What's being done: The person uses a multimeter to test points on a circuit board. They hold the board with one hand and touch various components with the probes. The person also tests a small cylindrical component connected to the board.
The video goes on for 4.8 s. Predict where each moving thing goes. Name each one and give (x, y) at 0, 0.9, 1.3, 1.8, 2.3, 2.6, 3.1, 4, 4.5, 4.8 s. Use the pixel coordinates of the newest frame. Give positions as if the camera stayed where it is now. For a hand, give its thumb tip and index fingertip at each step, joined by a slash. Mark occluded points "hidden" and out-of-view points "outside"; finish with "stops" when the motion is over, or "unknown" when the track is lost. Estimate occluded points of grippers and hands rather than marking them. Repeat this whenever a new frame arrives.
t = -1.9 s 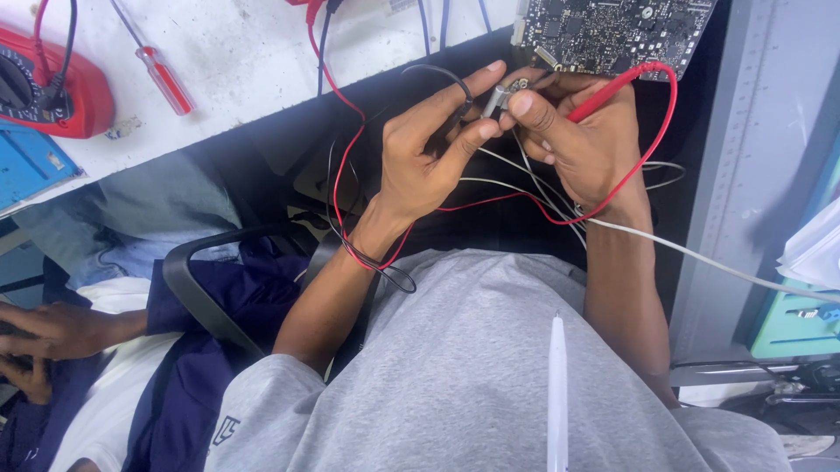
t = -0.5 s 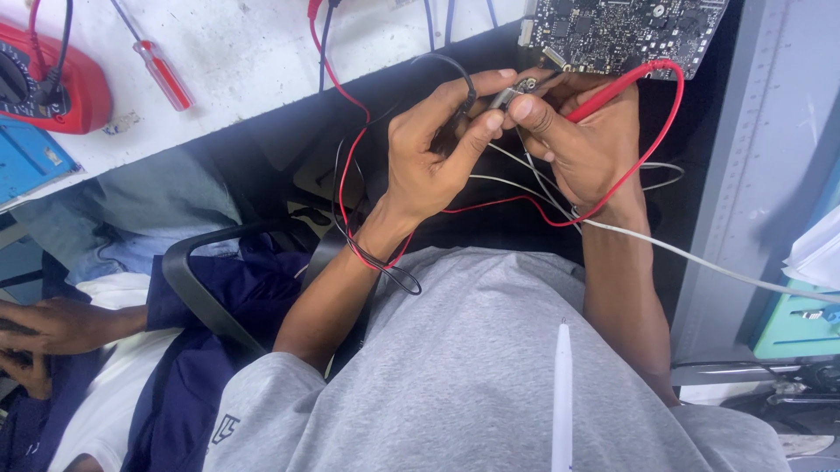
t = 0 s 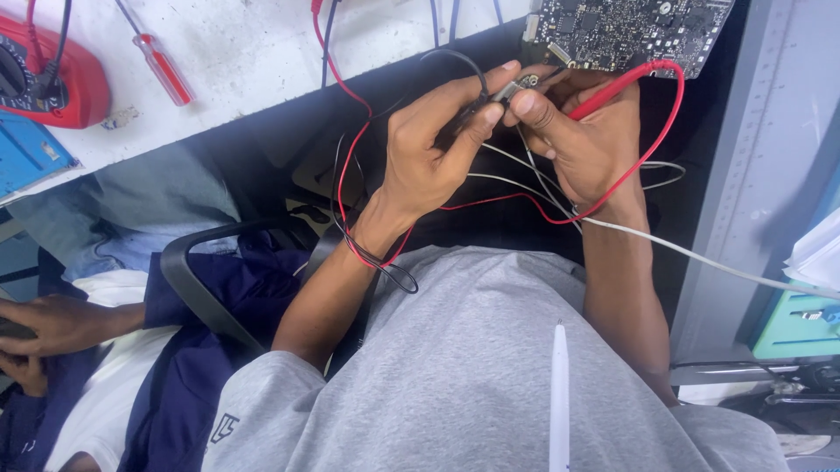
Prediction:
black multimeter probe: (463, 115) (456, 116) (459, 119) (463, 115) (452, 108) (458, 113) (450, 108) (447, 107) (448, 108) (465, 109)
left hand: (495, 110)/(505, 73) (495, 110)/(499, 74) (494, 113)/(502, 76) (499, 113)/(501, 73) (499, 102)/(495, 53) (487, 95)/(505, 69) (493, 100)/(501, 73) (493, 98)/(495, 65) (495, 98)/(497, 66) (495, 100)/(507, 64)
right hand: (517, 92)/(516, 91) (518, 91)/(521, 81) (511, 95)/(514, 90) (511, 89)/(516, 79) (509, 82)/(513, 75) (510, 93)/(533, 127) (506, 90)/(524, 108) (504, 91)/(512, 79) (501, 88)/(518, 107) (504, 90)/(513, 86)

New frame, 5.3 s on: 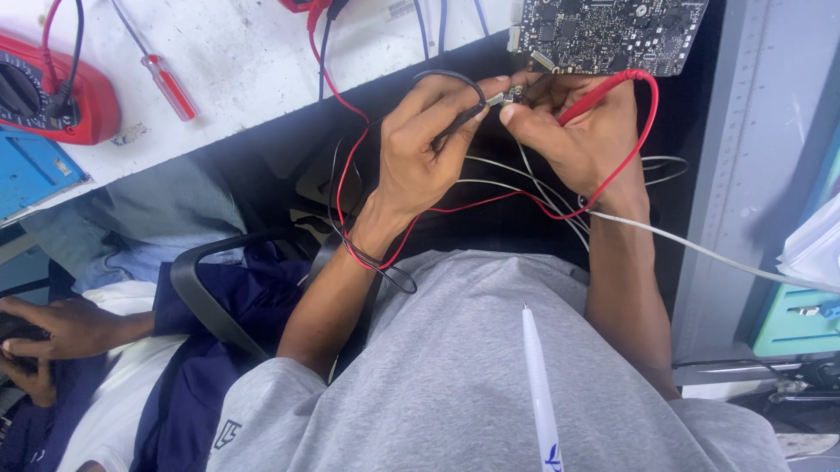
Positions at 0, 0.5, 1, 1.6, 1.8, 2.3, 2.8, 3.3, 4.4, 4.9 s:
black circuit board: (609, 28) (609, 28) (609, 28) (609, 28) (609, 28) outside outside outside (698, 3) (690, 4)
red multimeter probe: (588, 100) (591, 96) (592, 97) (594, 91) (602, 100) (617, 107) (726, 110) (754, 109) (703, 159) (709, 163)
black multimeter probe: (459, 121) (444, 114) (447, 113) (461, 115) (451, 116) (457, 120) (484, 93) (497, 61) (521, 64) (516, 64)
small metal connector with cable: (500, 98) (491, 97) (498, 102) (502, 95) (496, 96) (508, 97) (538, 111) (575, 69) stops
left hand: (483, 107)/(495, 82) (483, 111)/(485, 87) (490, 115)/(493, 90) (500, 110)/(504, 75) (496, 111)/(497, 81) (498, 111)/(500, 76) (531, 45)/(552, 28) (572, 16)/outside (568, 17)/(609, 3) (570, 19)/(613, 4)
right hand: (507, 107)/(531, 126) (495, 104)/(503, 101) (496, 108)/(505, 103) (508, 110)/(517, 113) (515, 104)/(524, 92) (550, 76)/(553, 68) (648, 54)/(664, 114) (650, 35)/(660, 43) (652, 35)/(669, 38) (661, 46)/(675, 38)

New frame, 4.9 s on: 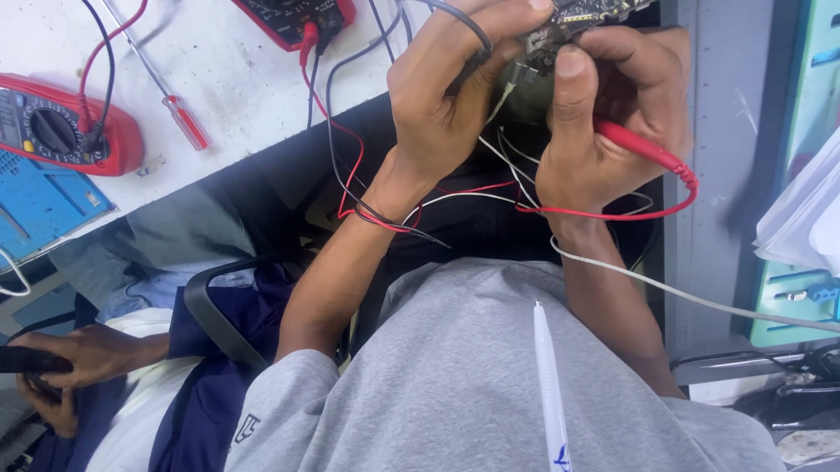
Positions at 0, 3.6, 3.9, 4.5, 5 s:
black circuit board: (593, 10) outside stops
red multimeter probe: (634, 142) (599, 105) (656, 114) (587, 99) (585, 100)
black multimeter probe: (466, 72) hidden (522, 127) (452, 121) (454, 125)
small metal connector with cable: (518, 72) hidden (564, 122) (495, 103) (499, 101)
left hand: (508, 32)/(536, 16) (599, 128)/(594, 100) (556, 125)/(561, 103) (489, 109)/(494, 80) (496, 114)/(497, 86)
right hand: (577, 46)/(591, 39) (540, 154)/(525, 145) (538, 128)/(550, 123) (503, 124)/(519, 93) (498, 114)/(517, 92)

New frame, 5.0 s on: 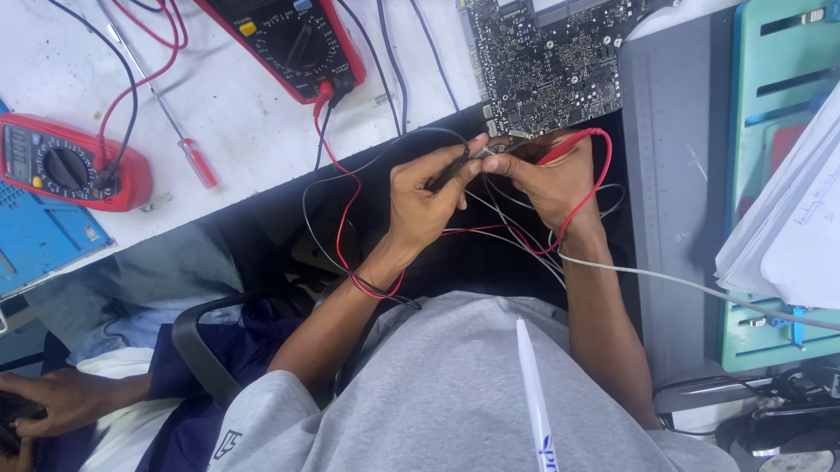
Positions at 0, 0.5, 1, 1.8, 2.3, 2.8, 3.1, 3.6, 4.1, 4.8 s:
right hand: (484, 161)/(499, 143) (483, 160)/(494, 140) (479, 158)/(490, 137) (489, 162)/(499, 140) (471, 162)/(479, 138) (481, 163)/(495, 177) (488, 169)/(501, 181) (485, 166)/(492, 179) (485, 171)/(500, 162) (480, 162)/(488, 147)

